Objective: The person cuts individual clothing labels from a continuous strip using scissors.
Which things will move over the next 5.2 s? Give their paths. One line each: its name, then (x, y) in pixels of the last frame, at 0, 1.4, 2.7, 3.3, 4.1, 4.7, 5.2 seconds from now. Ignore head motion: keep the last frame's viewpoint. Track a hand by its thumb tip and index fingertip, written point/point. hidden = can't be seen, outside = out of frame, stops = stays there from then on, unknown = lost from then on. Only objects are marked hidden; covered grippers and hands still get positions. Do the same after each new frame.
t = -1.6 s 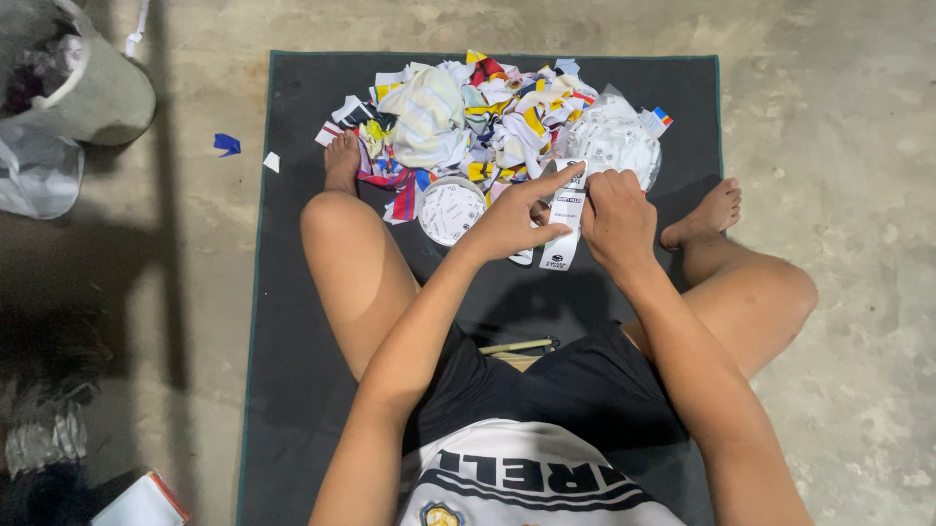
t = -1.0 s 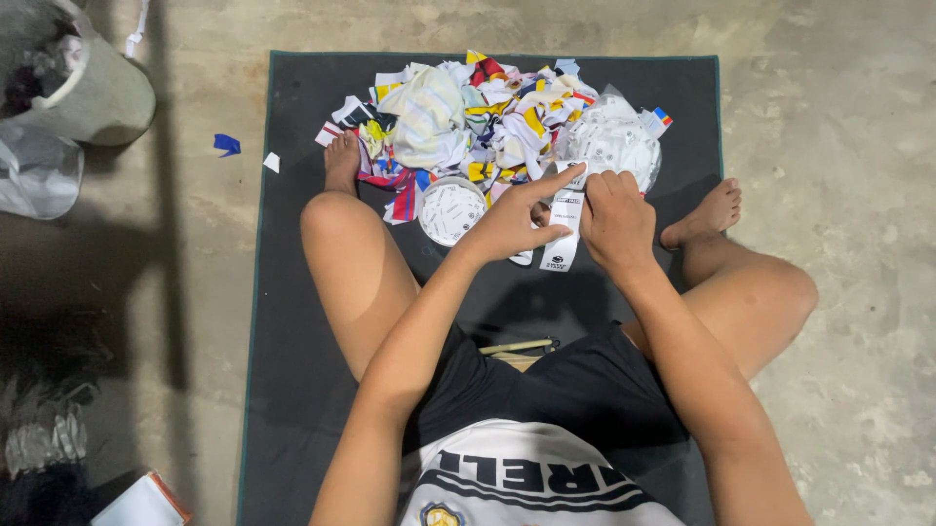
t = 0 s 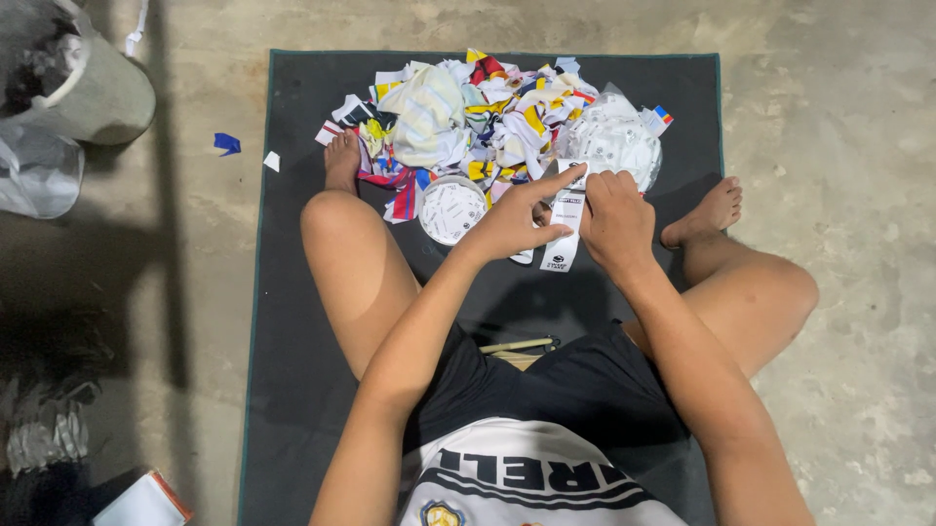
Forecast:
red-handled thread snips: (584, 191) (581, 195) (604, 184) (592, 194) (590, 205) stops
continuous white label strip: (572, 175) (572, 176) (565, 164) (558, 157) (573, 186) stops
left hand: (564, 231)/(579, 172) (567, 235)/(583, 169) (563, 225)/(571, 154) (560, 218)/(565, 147) (560, 239)/(580, 176) stops
right hand: (580, 192)/(592, 199) (583, 195)/(590, 203) (587, 184)/(600, 187) (595, 199)/(594, 194) (589, 206)/(597, 209) (593, 200)/(596, 213) (592, 208)/(596, 216)

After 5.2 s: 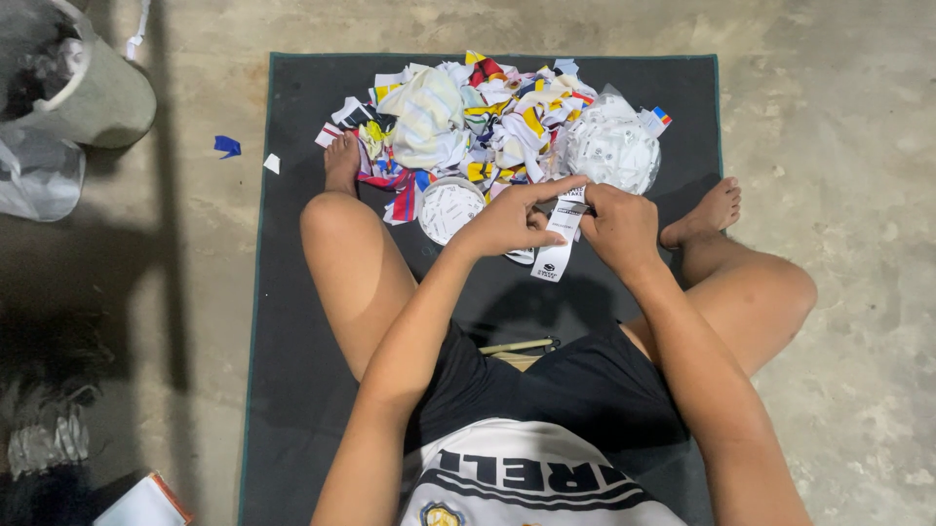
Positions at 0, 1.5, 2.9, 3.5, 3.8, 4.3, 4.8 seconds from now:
red-handled thread snips: (584, 207) (582, 206) (646, 163) (640, 164) (642, 165) (626, 170) (578, 207)
continuous white label strip: (573, 191) (574, 195) (569, 188) (560, 189) (562, 190) (568, 185) (519, 181)
stack of cut white labels: (556, 247) (555, 245) (467, 202) (454, 207) (461, 210) hidden hidden
left hand: (555, 241)/(575, 184) (554, 240)/(577, 185) (462, 195)/(459, 185) (439, 204)/(437, 197) (453, 206)/(429, 199) (554, 181)/(544, 148) (515, 167)/(502, 117)
right hand: (590, 209)/(595, 217) (591, 208)/(595, 218) (603, 162)/(609, 166) (601, 166)/(606, 169) (602, 166)/(607, 171) (588, 177)/(592, 179) (551, 227)/(556, 223)

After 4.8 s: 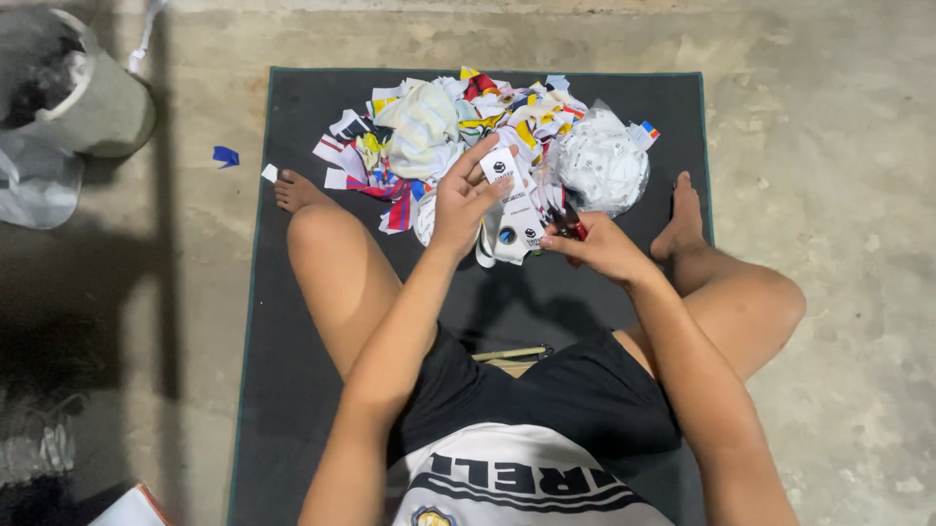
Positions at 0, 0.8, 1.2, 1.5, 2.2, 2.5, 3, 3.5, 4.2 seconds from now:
red-handled thread snips: (569, 222) (582, 209) (569, 211) (557, 212) stops
continuous white label strip: (512, 197) (531, 216) (534, 195) stops
left hand: (508, 184)/(495, 136) (538, 215)/(544, 169) (541, 224)/(551, 161) (538, 229)/(549, 170) stops
right hand: (543, 242)/(548, 238) (566, 220)/(571, 209) (561, 220)/(576, 218) (559, 217)/(566, 217) stops

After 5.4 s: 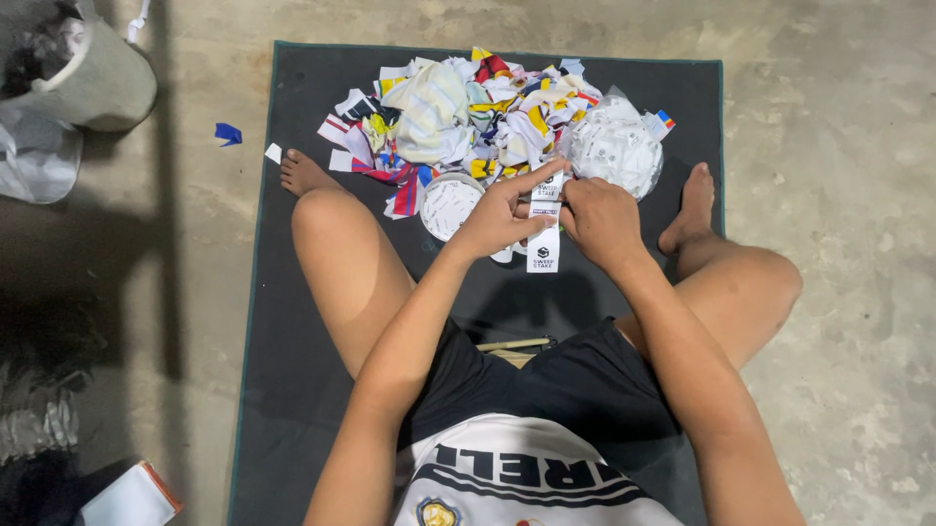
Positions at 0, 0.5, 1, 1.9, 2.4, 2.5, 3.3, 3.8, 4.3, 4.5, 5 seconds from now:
red-handled thread snips: (562, 203) (576, 187) (604, 181) (618, 166) (627, 170) (627, 170) (604, 179) (586, 198) stops
continuous white label strip: (547, 186) (538, 174) (554, 184) (556, 202) (568, 203) (569, 203) (561, 201) (550, 183) (544, 178) (547, 181) (546, 186)
stack of cut white labels: (544, 241) (540, 230) (542, 238) (463, 198) (458, 201) (460, 203) hidden hidden hidden hidden hidden
left hand: (550, 217)/(561, 156) (541, 208)/(547, 147) (550, 215)/(566, 159) (470, 204)/(471, 198) (440, 196)/(435, 191) (452, 205)/(430, 201) (541, 176)/(529, 149) (546, 191)/(545, 156) (537, 188)/(538, 144) (542, 196)/(543, 143) (533, 190)/(534, 147)
right hand: (558, 205)/(570, 205) (569, 191)/(584, 195) (574, 193)/(577, 185) (584, 172)/(584, 171) (596, 177)/(598, 174) (596, 177)/(598, 174) (572, 189)/(574, 183) (556, 215)/(556, 205) (564, 211)/(562, 199) (564, 205)/(561, 186) (560, 209)/(556, 193)

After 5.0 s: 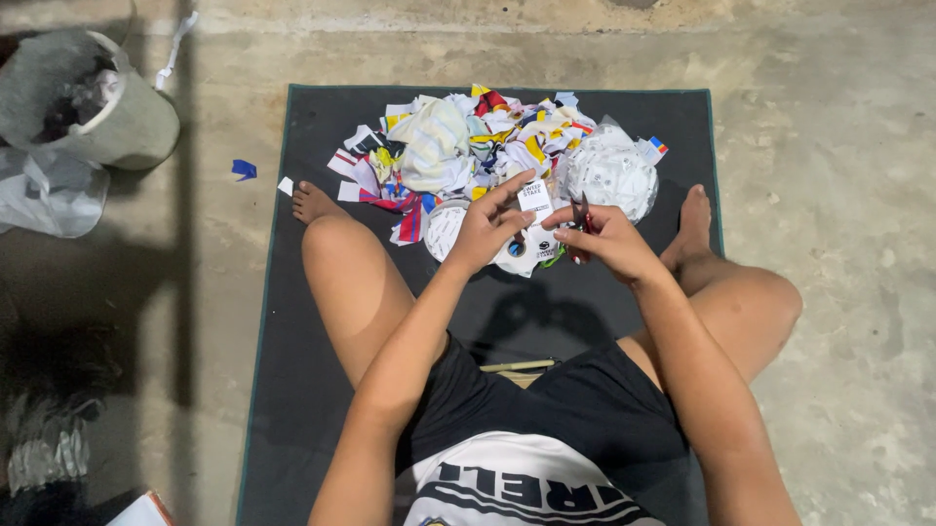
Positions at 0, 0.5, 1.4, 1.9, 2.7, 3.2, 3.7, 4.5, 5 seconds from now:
red-handled thread snips: (582, 221) (588, 213) (562, 229) stops
left hand: (527, 216)/(526, 176) (533, 219)/(532, 172) (548, 241)/(555, 190) stops
right hand: (552, 233)/(548, 218) (563, 222)/(570, 228) stops

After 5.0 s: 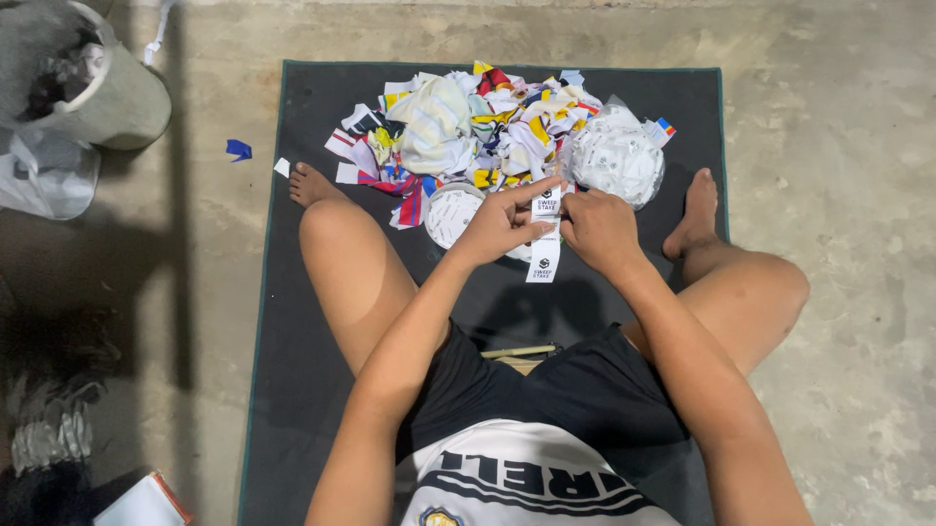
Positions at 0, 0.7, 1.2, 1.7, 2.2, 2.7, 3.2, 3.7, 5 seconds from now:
red-handled thread snips: (563, 216) (563, 217) (565, 212) (604, 182) (628, 176) (631, 179) (624, 180) (636, 189) (606, 185)
continuous white label strip: (547, 202) (548, 204) (545, 201) (551, 200) (550, 195) (549, 196) (547, 199) (575, 178) (551, 191)
stack of cut white labels: (543, 254) (545, 256) (542, 252) (545, 252) (507, 222) (459, 215) hidden hidden hidden
left hand: (548, 228)/(555, 178) (551, 230)/(559, 180) (544, 226)/(552, 176) (548, 230)/(556, 178) (516, 205)/(507, 161) (451, 209)/(447, 197) (496, 165)/(499, 159) (580, 222)/(564, 178) (551, 170)/(545, 149)
right hand: (567, 215)/(570, 216) (565, 218)/(568, 220) (567, 216)/(577, 216) (568, 201)/(569, 197) (588, 185)/(577, 175) (590, 191)/(578, 182) (587, 192)/(573, 178) (595, 202)/(586, 158) (602, 199)/(595, 176)

